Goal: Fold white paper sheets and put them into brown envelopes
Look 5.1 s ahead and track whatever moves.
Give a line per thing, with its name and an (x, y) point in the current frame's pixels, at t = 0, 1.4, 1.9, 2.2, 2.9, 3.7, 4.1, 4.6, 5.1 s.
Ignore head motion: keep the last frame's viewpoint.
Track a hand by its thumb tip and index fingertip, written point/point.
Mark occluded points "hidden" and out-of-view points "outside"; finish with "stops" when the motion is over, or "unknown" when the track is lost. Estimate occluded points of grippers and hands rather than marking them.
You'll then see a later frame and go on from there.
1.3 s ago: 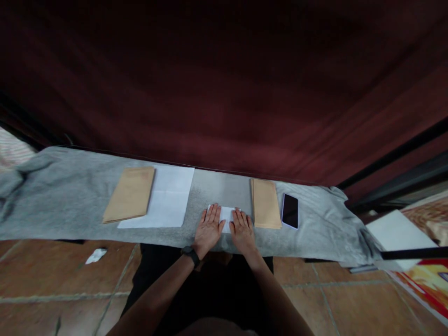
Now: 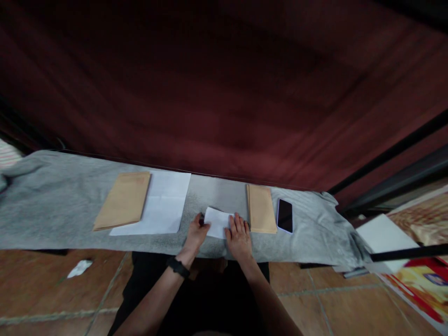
right hand: (228, 230)/(231, 217) (238, 230)/(241, 219) (225, 232)/(222, 222) (228, 232)/(233, 219) (230, 232)/(232, 219) (227, 231)/(227, 217) (228, 227)/(230, 216) (225, 227)/(228, 214) (228, 229)/(234, 216)

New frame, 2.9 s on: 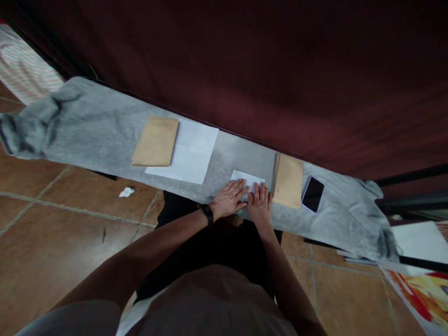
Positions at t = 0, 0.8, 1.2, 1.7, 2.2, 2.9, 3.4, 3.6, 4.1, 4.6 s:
left hand: (245, 205)/(249, 190) (247, 193)/(249, 181) (240, 189)/(240, 174) (239, 188)/(239, 175) (241, 202)/(242, 187) (235, 212)/(238, 194) (235, 215)/(237, 197) (236, 215)/(238, 198) (236, 213)/(239, 196) (231, 200)/(237, 194)
right hand: (250, 196)/(255, 185) (248, 194)/(249, 182) (249, 191)/(253, 181) (246, 190)/(251, 179) (249, 192)/(257, 182) (248, 192)/(251, 182) (236, 187)/(235, 179) (235, 186)/(235, 177) (246, 202)/(251, 189) (251, 205)/(257, 194)

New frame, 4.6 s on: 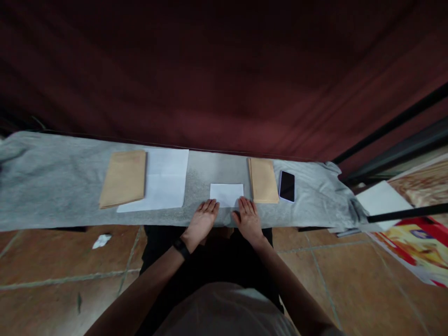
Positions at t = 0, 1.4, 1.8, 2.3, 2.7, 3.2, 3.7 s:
folded white paper: (227, 195) (223, 198) (220, 199) (219, 200) (219, 200) (229, 194) (229, 194)
brown envelope: (124, 177) (124, 177) (124, 177) (108, 184) (147, 191) (198, 199) (201, 213)
left hand: (214, 214)/(219, 206) (210, 196)/(210, 184) (178, 188)/(169, 177) (110, 200)/(78, 202) unknown
right hand: (234, 213)/(238, 200) (235, 192)/(233, 183) (221, 205)/(220, 193) (220, 206)/(219, 193) (219, 203)/(218, 194) (219, 205)/(217, 204) (233, 211)/(234, 217)

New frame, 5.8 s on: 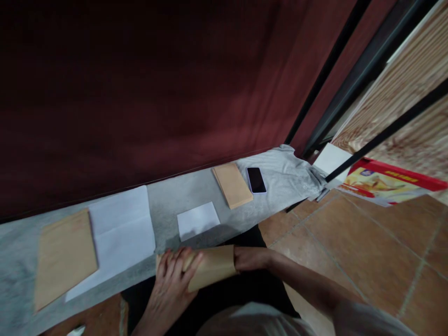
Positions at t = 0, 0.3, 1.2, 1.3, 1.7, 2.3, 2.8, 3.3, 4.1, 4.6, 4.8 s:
folded white paper: (198, 221) (197, 219) (200, 212) (197, 218) (204, 228) (207, 227) (210, 218) (213, 217) hidden hidden hidden
brown envelope: (197, 268) (158, 267) (150, 270) (151, 269) (155, 267) (163, 261) (182, 247) (188, 241) (192, 206) (188, 204) (188, 206)
left hand: (192, 279)/(200, 254) (165, 276)/(139, 257) (161, 278)/(131, 263) (163, 276)/(133, 261) (167, 273)/(143, 254) (174, 267)/(154, 246) (189, 259)/(174, 233) (193, 252)/(179, 228) (196, 226)/(191, 224) (188, 224)/(185, 215) (188, 224)/(185, 215)

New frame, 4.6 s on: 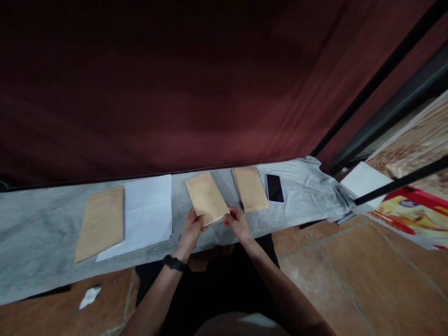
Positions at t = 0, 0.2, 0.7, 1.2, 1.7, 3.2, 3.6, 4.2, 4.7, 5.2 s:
left hand: (204, 217)/(202, 208) (203, 218)/(202, 208) (212, 200)/(210, 189) (216, 205)/(215, 193) (212, 231)/(214, 220) (209, 230)/(212, 223) (209, 230)/(212, 223) (207, 228)/(212, 222) (205, 230)/(212, 223) (213, 238)/(214, 222)
right hand: (225, 215)/(224, 212) (228, 216)/(225, 211) (221, 221)/(217, 210) (221, 221)/(217, 210) (222, 221)/(218, 212) (213, 210)/(212, 197) (219, 232)/(214, 219) (220, 221)/(215, 221) (214, 233)/(208, 223) (220, 235)/(216, 223)

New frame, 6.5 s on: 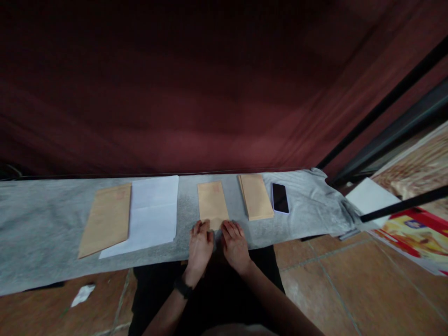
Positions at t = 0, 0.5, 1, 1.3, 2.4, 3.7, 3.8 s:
brown envelope: (213, 205) (212, 195) (217, 205) (213, 207) stops
left hand: (208, 232)/(210, 223) (220, 219)/(213, 203) (212, 239)/(225, 224) (206, 241)/(221, 229) (224, 204)/(225, 193) (224, 246)/(227, 230) (224, 246)/(227, 230)
right hand: (223, 237)/(220, 226) (222, 222)/(220, 222) (221, 226)/(219, 229) (225, 230)/(220, 230) (222, 239)/(220, 223) (216, 210)/(216, 200) (216, 210)/(216, 200)

